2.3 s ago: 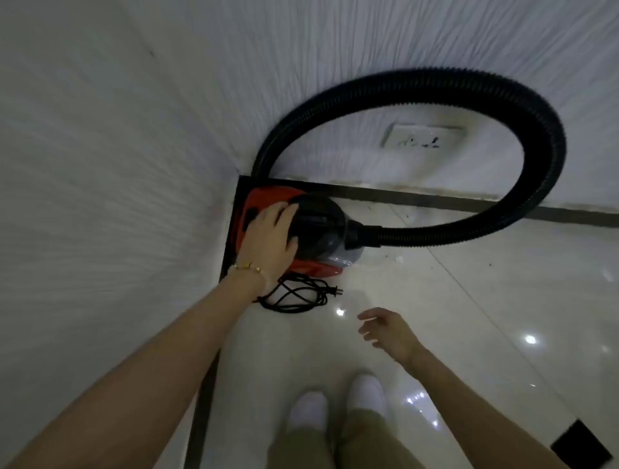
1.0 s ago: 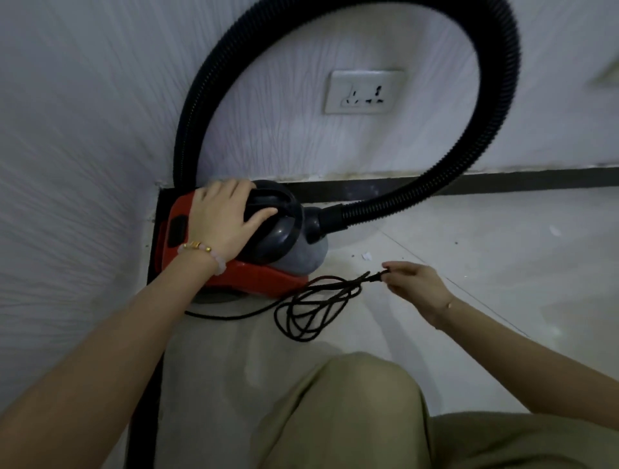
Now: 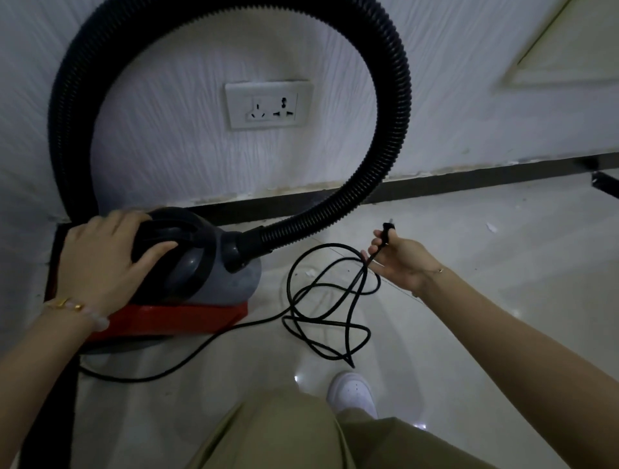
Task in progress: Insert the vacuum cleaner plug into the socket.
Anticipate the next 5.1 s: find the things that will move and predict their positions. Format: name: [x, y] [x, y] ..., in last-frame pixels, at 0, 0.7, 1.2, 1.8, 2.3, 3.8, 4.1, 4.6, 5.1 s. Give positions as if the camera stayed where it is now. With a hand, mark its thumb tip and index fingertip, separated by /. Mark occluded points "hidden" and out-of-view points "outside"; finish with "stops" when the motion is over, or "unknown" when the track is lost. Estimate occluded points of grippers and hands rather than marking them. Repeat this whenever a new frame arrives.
black power cord with plug: [331, 300] [339, 277] [358, 300] [327, 296] [313, 286] stops
left hand: [174, 238]/[144, 223] [177, 231]/[148, 228] [171, 241]/[148, 236] [168, 238]/[153, 234] [169, 237]/[155, 231] [175, 236]/[160, 230] [177, 237]/[161, 231] [176, 237]/[163, 232] [177, 234]/[162, 227]
right hand: [385, 231]/[373, 235] [337, 180]/[326, 175] [394, 208]/[374, 205] [298, 150]/[283, 163] [294, 131]/[283, 139] [286, 122]/[278, 128] [288, 122]/[279, 128] [283, 117]/[273, 121] [285, 114]/[273, 124]

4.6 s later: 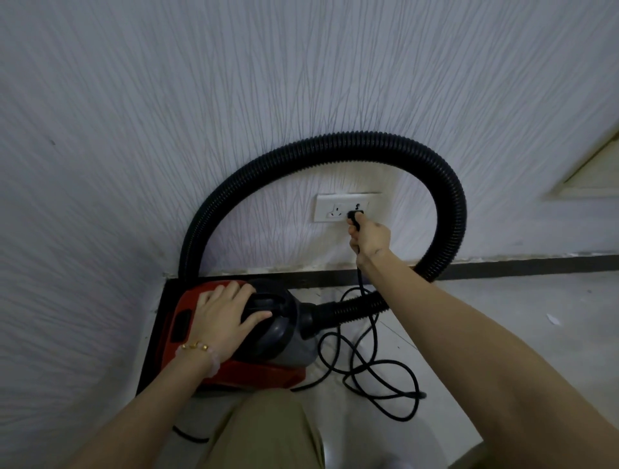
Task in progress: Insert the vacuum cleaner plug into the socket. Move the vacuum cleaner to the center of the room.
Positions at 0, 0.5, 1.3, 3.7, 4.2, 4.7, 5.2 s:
black power cord with plug: [363, 366] [364, 363] [375, 356] stops
right hand: [354, 215]/[347, 219] [357, 214]/[348, 222] [377, 166]/[391, 137] unknown

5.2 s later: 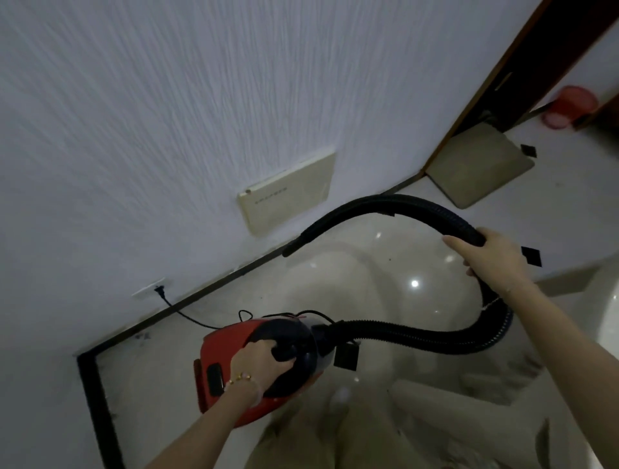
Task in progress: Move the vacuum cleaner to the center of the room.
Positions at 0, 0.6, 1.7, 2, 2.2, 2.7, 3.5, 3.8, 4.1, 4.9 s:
red and black vacuum cleaner: [263, 366] [324, 297] [269, 328] [259, 333] stops
black ribbed vacuum hose: [491, 280] [454, 180] [298, 226] [291, 238] [293, 235] [293, 236] [282, 254] [274, 270] stops
black power cord with plug: [242, 317] [242, 317] [242, 317] [242, 317] [242, 317] [242, 317] [262, 295] [252, 289] [257, 290] [264, 262]
left hand: [294, 351]/[280, 361] [339, 296]/[332, 300] unknown
right hand: [444, 234]/[456, 243] [413, 173]/[418, 175] [295, 235]/[304, 232] [290, 246]/[297, 245] [290, 243]/[297, 242] [292, 244]/[298, 243] [278, 257]/[265, 253] [281, 267]/[266, 268] [275, 262]/[270, 275] [279, 257]/[284, 263]

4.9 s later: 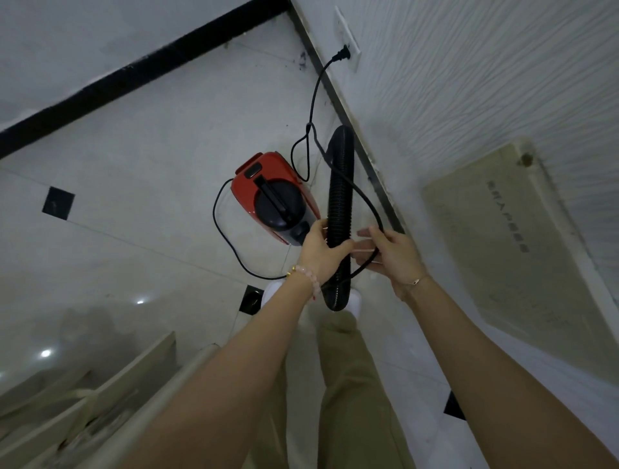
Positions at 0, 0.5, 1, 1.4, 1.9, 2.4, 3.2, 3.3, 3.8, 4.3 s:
red and black vacuum cleaner: [275, 198] [275, 198] [275, 198] [275, 198] [269, 198] [277, 223] outside outside outside outside
black ribbed vacuum hose: [339, 222] [238, 211] [280, 240] [352, 286] [380, 308] [407, 411] hidden hidden hidden hidden
black power cord with plug: [368, 201] [393, 211] [329, 238] [319, 194] stops
left hand: [353, 239]/[337, 222] [260, 226]/[252, 221] [287, 291]/[285, 264] [338, 349]/[337, 310] [273, 231]/[280, 209] [278, 262]/[276, 241] outside outside outside outside
right hand: [369, 227]/[356, 235] [449, 262]/[437, 268] [385, 224]/[381, 222] [339, 228]/[341, 233] [367, 252]/[366, 265] [405, 300]/[395, 313] unknown

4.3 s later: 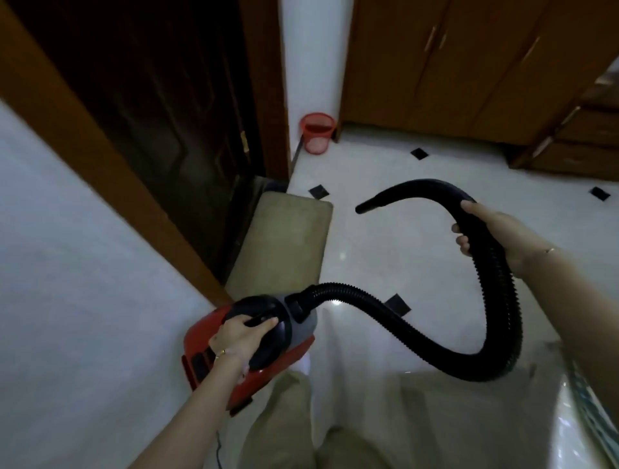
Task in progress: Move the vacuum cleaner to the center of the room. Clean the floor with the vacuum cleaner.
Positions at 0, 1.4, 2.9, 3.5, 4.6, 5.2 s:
red and black vacuum cleaner: [251, 343] [506, 175] [474, 263] [461, 264] stops
black ribbed vacuum hose: [501, 305] outside [505, 316] [509, 297] [499, 293] [523, 313]
left hand: [278, 312]/[264, 321] [521, 181]/[500, 180] [483, 266]/[479, 265] [461, 250]/[467, 243] [482, 246]/[483, 248] [508, 312]/[509, 318]
right hand: [459, 200]/[450, 213] outside [528, 316]/[525, 318] [533, 288]/[520, 305] [524, 293]/[516, 297] [557, 318]/[552, 319]

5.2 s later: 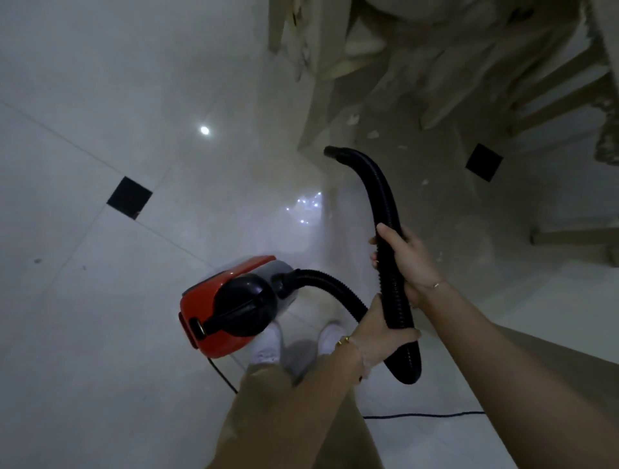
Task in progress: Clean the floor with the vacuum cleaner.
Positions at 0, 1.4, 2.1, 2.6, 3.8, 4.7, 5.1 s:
black ribbed vacuum hose: [394, 290] [371, 251] [373, 268] [374, 262] [368, 272] [384, 284] [387, 311]
left hand: [419, 331]/[405, 305] [390, 274]/[381, 259] [387, 293]/[368, 248] [385, 281]/[372, 239] [375, 302]/[364, 257] [388, 324]/[387, 273] [381, 351]/[383, 301]
right hand: [376, 225]/[374, 228] [351, 199]/[351, 192] [366, 217]/[362, 207] [380, 204]/[393, 189] [374, 214]/[381, 207] [381, 229]/[385, 215] [406, 264]/[408, 256]

